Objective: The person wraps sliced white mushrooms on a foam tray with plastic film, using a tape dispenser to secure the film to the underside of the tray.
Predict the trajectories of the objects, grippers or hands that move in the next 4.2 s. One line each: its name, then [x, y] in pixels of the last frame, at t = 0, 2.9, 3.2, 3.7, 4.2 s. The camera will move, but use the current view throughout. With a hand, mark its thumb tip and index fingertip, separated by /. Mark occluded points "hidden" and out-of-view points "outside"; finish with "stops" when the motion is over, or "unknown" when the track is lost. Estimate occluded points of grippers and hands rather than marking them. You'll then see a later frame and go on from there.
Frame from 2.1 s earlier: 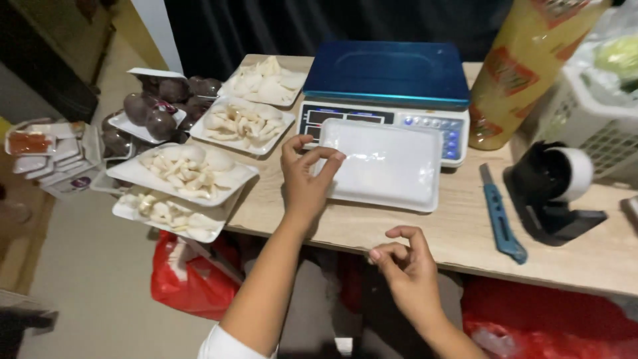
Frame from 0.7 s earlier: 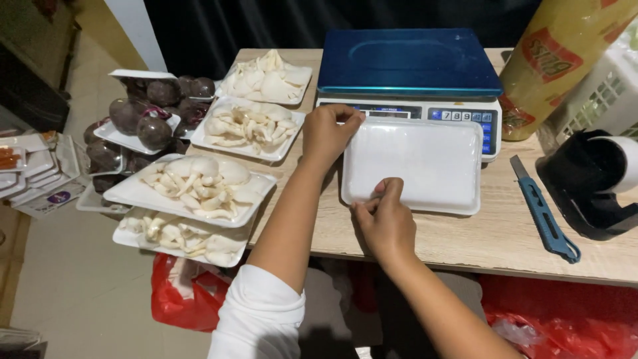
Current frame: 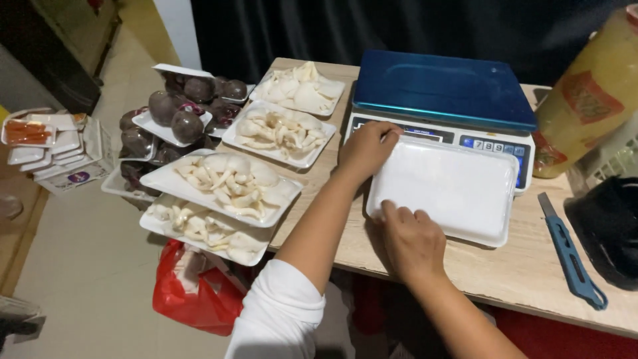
wrapped foam tray of white mushrooms: [444, 189] [313, 75] stops
wrapped foam tray of white mushrooms: [223, 185] [291, 113] [438, 206] [452, 208] [462, 215]
left hand: [396, 132]/[402, 131] [359, 300]/[361, 287] [367, 241]/[321, 204] [420, 233]/[388, 190] outside
right hand: [387, 222]/[388, 212] [325, 126]/[348, 83] [495, 188]/[493, 164] [608, 220]/[615, 192] outside

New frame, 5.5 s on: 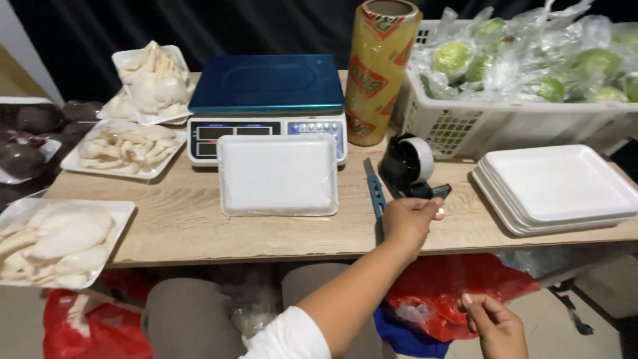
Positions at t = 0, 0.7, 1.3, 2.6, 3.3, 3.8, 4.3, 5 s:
wrapped foam tray of white mushrooms: [278, 176] [278, 176] [279, 173] [270, 165] [262, 166] [259, 165] [264, 175] [271, 168]
strip of clear tape: [453, 256] [378, 187] [333, 169] [324, 163] [315, 159] [314, 157] [321, 180] hidden
left hand: [441, 198]/[440, 209] [381, 137]/[375, 129] [326, 128]/[323, 126] [311, 127]/[302, 110] [294, 125]/[291, 123] [290, 127]/[298, 122] [317, 154]/[312, 143] [359, 133]/[340, 110]
right hand: [467, 296]/[460, 306] [384, 234]/[381, 247] [338, 209]/[336, 223] [331, 206]/[336, 204] [329, 198]/[325, 194] [328, 192]/[324, 185] [330, 181]/[327, 167] [434, 171]/[431, 181]

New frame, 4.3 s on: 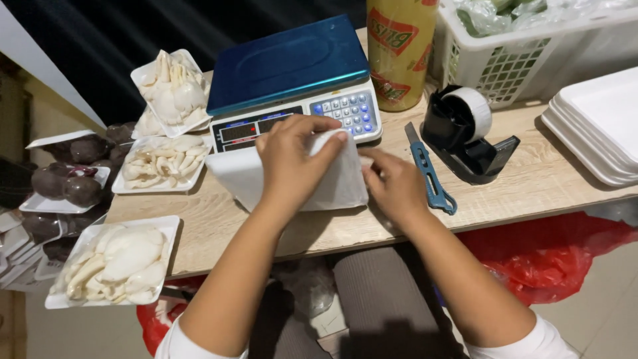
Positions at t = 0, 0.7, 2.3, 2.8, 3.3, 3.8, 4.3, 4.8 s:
wrapped foam tray of white mushrooms: [294, 172] [302, 159] stops
strip of clear tape: hidden hidden [528, 217] [538, 219] [544, 207] [537, 213] [530, 206] [553, 213]
left hand: [347, 142]/[339, 130] [392, 103]/[364, 81] [500, 163]/[507, 164] [505, 164]/[513, 164] [502, 166]/[508, 164] [496, 164]/[507, 163] [494, 164]/[506, 165] [520, 161]/[526, 160]
right hand: [367, 166]/[361, 150] [492, 130]/[489, 142] [557, 261]/[545, 254] unknown

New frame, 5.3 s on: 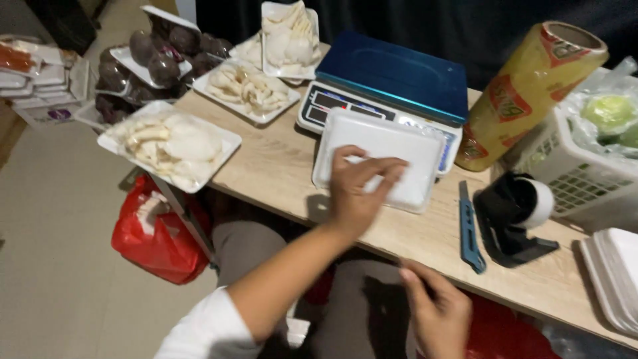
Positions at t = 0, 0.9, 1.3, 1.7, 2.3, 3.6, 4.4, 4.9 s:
strip of clear tape: [404, 214] [320, 145] [319, 146] [320, 150] [323, 146] hidden hidden hidden
left hand: [400, 168]/[405, 167] [324, 105]/[329, 101] [329, 107]/[333, 103] [330, 109]/[314, 79] [335, 103]/[331, 101] [345, 114]/[345, 139] [348, 116]/[350, 140] [341, 123]/[357, 146]
right hand: [405, 273]/[405, 264] [314, 192]/[345, 171] [314, 191]/[345, 171] [312, 192]/[342, 173] [311, 194]/[339, 175] [323, 191]/[356, 173] [336, 190]/[349, 177] [322, 179]/[331, 167]

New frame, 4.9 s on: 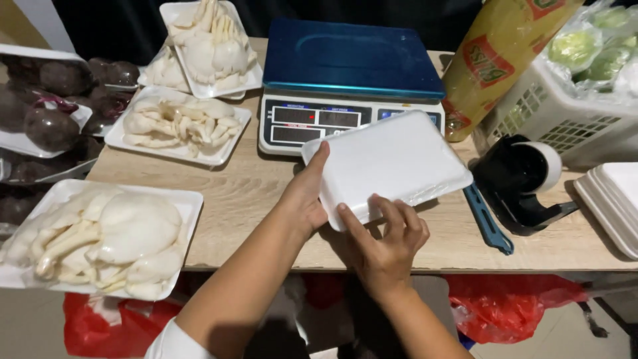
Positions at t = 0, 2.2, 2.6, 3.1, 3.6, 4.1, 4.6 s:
wrapped foam tray of white mushrooms: [387, 169] [320, 46] stops
wrapped foam tray of sliced mushrooms: [178, 126] [178, 126] [188, 122] [173, 122] [197, 128] [232, 99] [379, 165]
right hand: [332, 221]/[342, 207] [233, 169]/[224, 152] [219, 153]/[224, 155] [219, 144]/[222, 147] [254, 96]/[259, 91] [305, 52]/[310, 36] [449, 135]/[441, 118]

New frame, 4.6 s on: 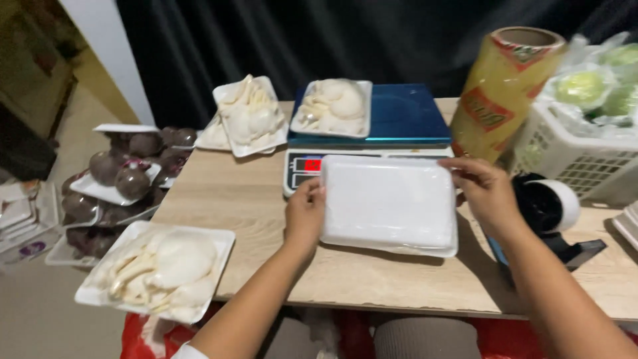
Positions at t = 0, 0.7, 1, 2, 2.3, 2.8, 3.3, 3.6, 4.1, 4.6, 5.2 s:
wrapped foam tray of sliced mushrooms: [389, 204] [391, 210] [391, 210] [391, 210] [391, 210] [391, 210] [391, 210] [391, 210] [387, 214] [390, 213] [382, 218]
strip of clear tape: hidden hidden hidden outside [623, 335] [620, 338] [463, 225] [452, 222] [447, 225] [450, 224] [439, 226]
left hand: [321, 190]/[323, 182] [510, 269]/[509, 258] [585, 261]/[561, 246] [600, 262]/[594, 286] [603, 262]/[597, 271] [625, 276]/[620, 274] [465, 172]/[461, 170] [445, 169]/[443, 166] [440, 173]/[436, 168] [444, 172]/[425, 150] [442, 181]/[414, 152]
right hand: [453, 175]/[444, 160] [622, 208]/[618, 214] [586, 231]/[574, 234] outside outside outside [475, 281]/[459, 285] [462, 277]/[450, 281] [458, 280]/[444, 281] [456, 284]/[443, 282] [432, 280]/[423, 276]

